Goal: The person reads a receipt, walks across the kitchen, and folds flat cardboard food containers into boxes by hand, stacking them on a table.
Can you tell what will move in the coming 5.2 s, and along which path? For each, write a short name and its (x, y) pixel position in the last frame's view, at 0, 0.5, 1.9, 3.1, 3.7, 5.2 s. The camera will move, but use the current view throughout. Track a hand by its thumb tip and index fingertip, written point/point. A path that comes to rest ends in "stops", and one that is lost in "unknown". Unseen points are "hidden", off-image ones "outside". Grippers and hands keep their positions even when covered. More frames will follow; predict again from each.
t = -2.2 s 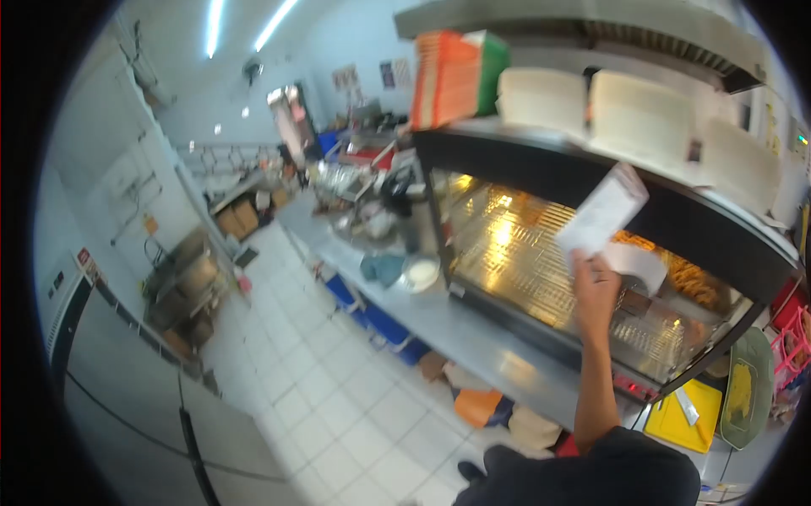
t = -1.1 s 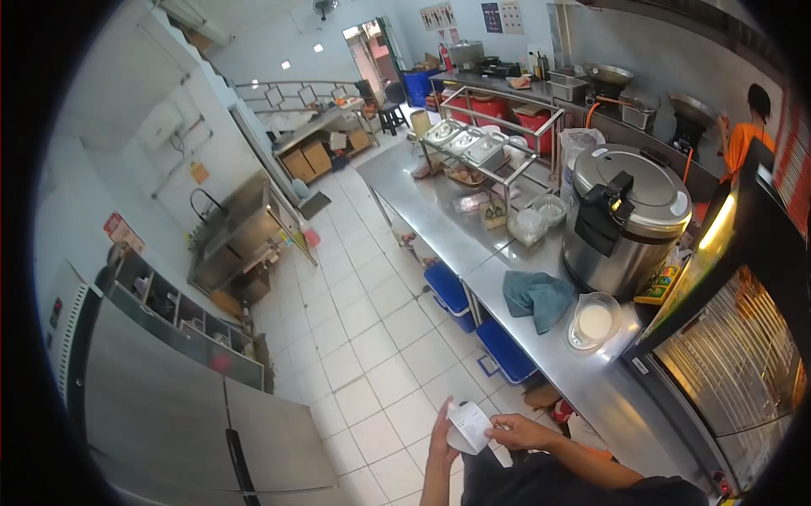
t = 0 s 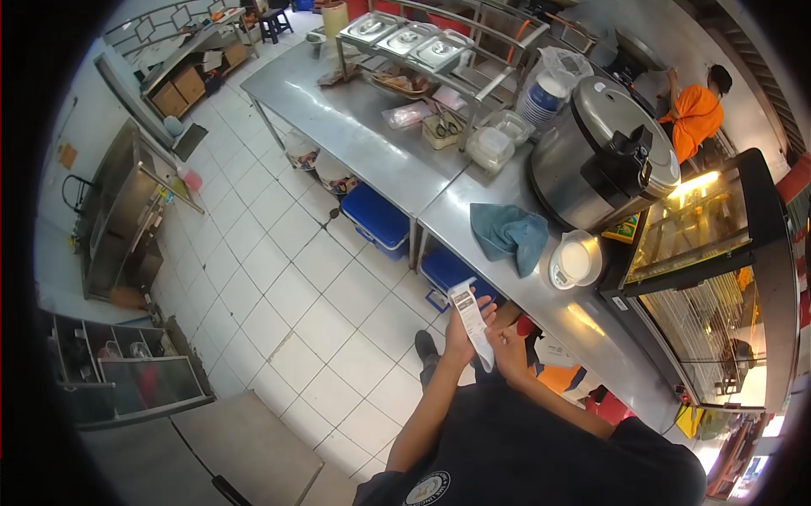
white paper receipt: (473, 324) (481, 298) (509, 275) (480, 267) (486, 279) (494, 299)
left hand: (456, 297)/(475, 290) (504, 272)/(510, 274) (548, 237)/(557, 246) (523, 281)/(529, 270) (534, 260)/(535, 266) (549, 288)/(535, 280)
right hand: (489, 328)/(487, 338) (528, 305)/(519, 303) (590, 278)/(589, 273) (578, 275)/(571, 275) (582, 275)/(573, 276) (587, 280)/(579, 279)

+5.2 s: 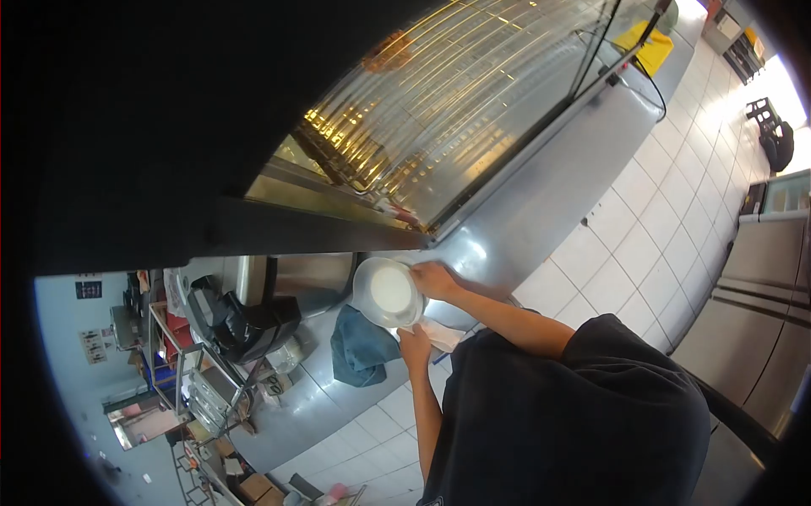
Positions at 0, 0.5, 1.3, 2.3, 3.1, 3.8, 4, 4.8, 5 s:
white paper receipt: (433, 334) (435, 333) (444, 285) hidden hidden hidden hidden hidden hidden
left hand: (415, 323)/(407, 328) (417, 329)/(398, 337) (455, 460)/(455, 458) (363, 490)/(365, 487) (292, 493)/(293, 491) (253, 485)/(254, 483) (243, 473)/(246, 472) (214, 445)/(216, 446) (206, 438)/(209, 438)
right hand: (410, 271)/(410, 273) (435, 287)/(432, 282) (500, 376)/(501, 368) (341, 449)/(345, 443) (273, 486)/(272, 482) (260, 449)/(262, 445) (237, 446)/(237, 440) (207, 423)/(208, 420) (199, 417)/(200, 413)

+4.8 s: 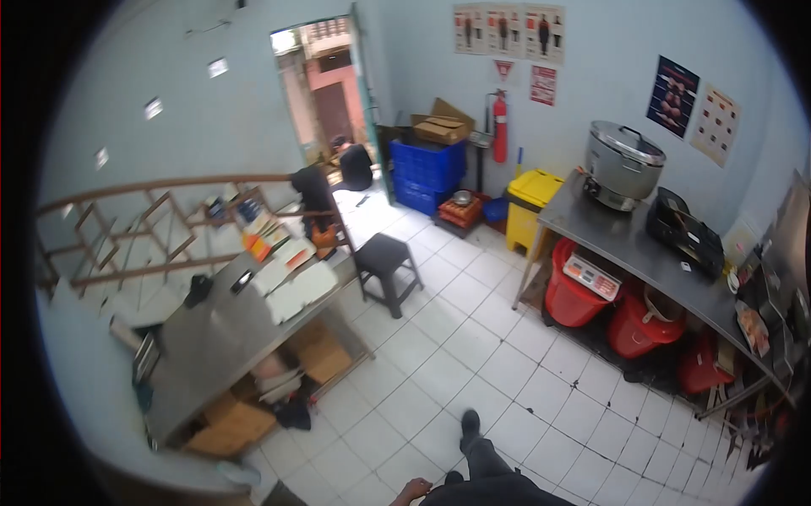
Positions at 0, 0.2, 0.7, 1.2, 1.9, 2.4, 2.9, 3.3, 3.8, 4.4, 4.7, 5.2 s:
left hand: (433, 485)/(428, 486) (431, 441)/(427, 442) (447, 314)/(442, 319) (496, 107)/(501, 105) (503, 79)/(504, 76) (512, 79)/(512, 76) (488, 82)/(491, 81) (493, 80)/(495, 73) unknown
right hand: (538, 497)/(546, 497) (522, 446)/(532, 447) (500, 253)/(507, 249) (514, 299)/(521, 306) (522, 224)/(526, 231) (529, 210)/(532, 214) (525, 184)/(530, 188) (524, 202)/(526, 206) unknown

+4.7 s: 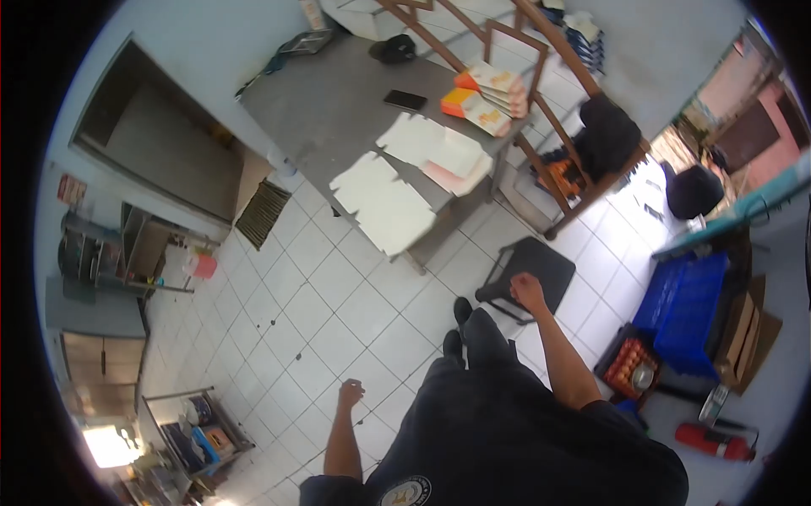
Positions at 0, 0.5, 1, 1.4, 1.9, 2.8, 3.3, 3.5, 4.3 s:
black plastic stool: (530, 278) (530, 278) (495, 287) (488, 282) hidden hidden hidden hidden hidden
foldable cardboard food box: (435, 152) (435, 152) (435, 152) (435, 152) (439, 143) (498, 324) (512, 326) (511, 324) (470, 305)
left hand: (361, 383)/(363, 383) (470, 319)/(454, 323) (499, 272)/(496, 276) (501, 265)/(497, 269) (497, 266)/(492, 270) (513, 323)/(504, 325) (515, 308)/(516, 321) (514, 302)/(515, 316) (514, 292)/(511, 296)
right hand: (513, 282)/(514, 282) (458, 144)/(462, 139) (426, 165)/(430, 150) (439, 162)/(441, 148) (477, 134)/(475, 122) (492, 294)/(485, 299) (509, 295)/(504, 300) (504, 292)/(499, 296) (486, 277)/(478, 280)

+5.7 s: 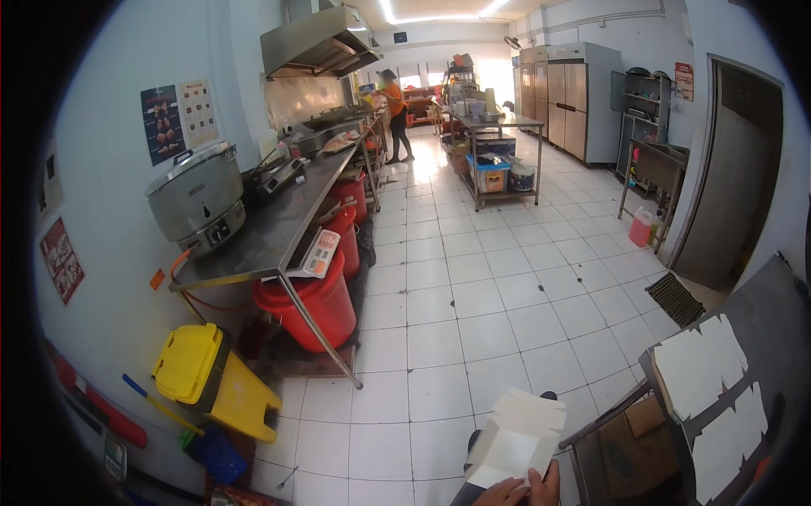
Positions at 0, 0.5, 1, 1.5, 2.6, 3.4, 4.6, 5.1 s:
foldable cardboard food box: (516, 443) (515, 437) (491, 422) (493, 424) (490, 419) (492, 422) (497, 451) (501, 440)
left hand: outside/(527, 487) (523, 492)/(517, 489) (525, 480)/(521, 473) (519, 480)/(522, 475) (519, 476)/(517, 470) (516, 479)/(515, 474) (467, 468)/(464, 462) (470, 469)/(474, 462)
right hand: (529, 473)/(544, 461) (539, 467)/(538, 469) (533, 474)/(529, 475) (530, 479)/(527, 475) (529, 474)/(531, 471) (526, 485)/(524, 478) (529, 480)/(541, 467) outside/(495, 502)

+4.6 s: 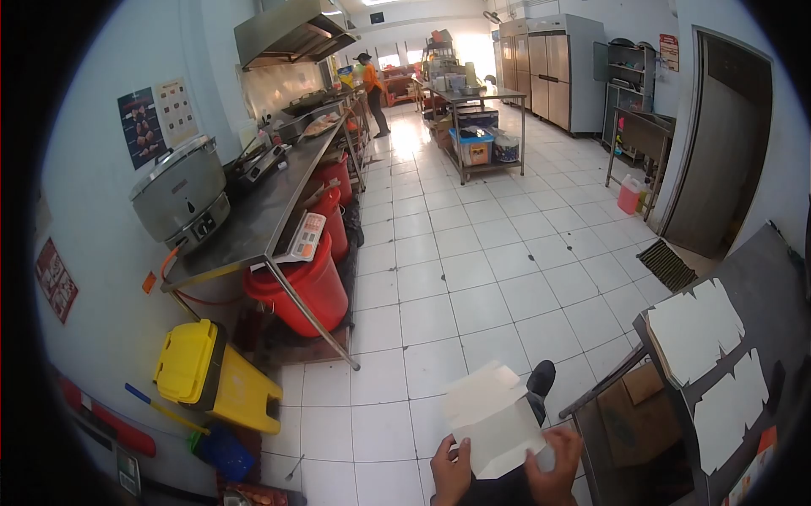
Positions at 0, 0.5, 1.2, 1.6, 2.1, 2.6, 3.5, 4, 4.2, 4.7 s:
foldable cardboard food box: (494, 423) (497, 411) (502, 409) (503, 408) (503, 383) (524, 392) (485, 432) (494, 424) (508, 422) (504, 424)
left hand: (465, 442)/(462, 436) (469, 443)/(472, 435) (494, 463)/(492, 466) (490, 461)/(493, 466) (491, 464)/(493, 460) (500, 462)/(502, 453) (475, 485)/(463, 478) (476, 461)/(455, 434) (484, 458)/(483, 430) (486, 440)/(479, 434)
right hand: (529, 451)/(540, 437) (492, 481)/(496, 476) (506, 461)/(507, 461) (508, 471)/(510, 469) (508, 462)/(508, 459) (503, 464)/(500, 457) (527, 453)/(549, 429) (525, 455)/(542, 423) (527, 454)/(532, 429) (529, 439)/(532, 432)

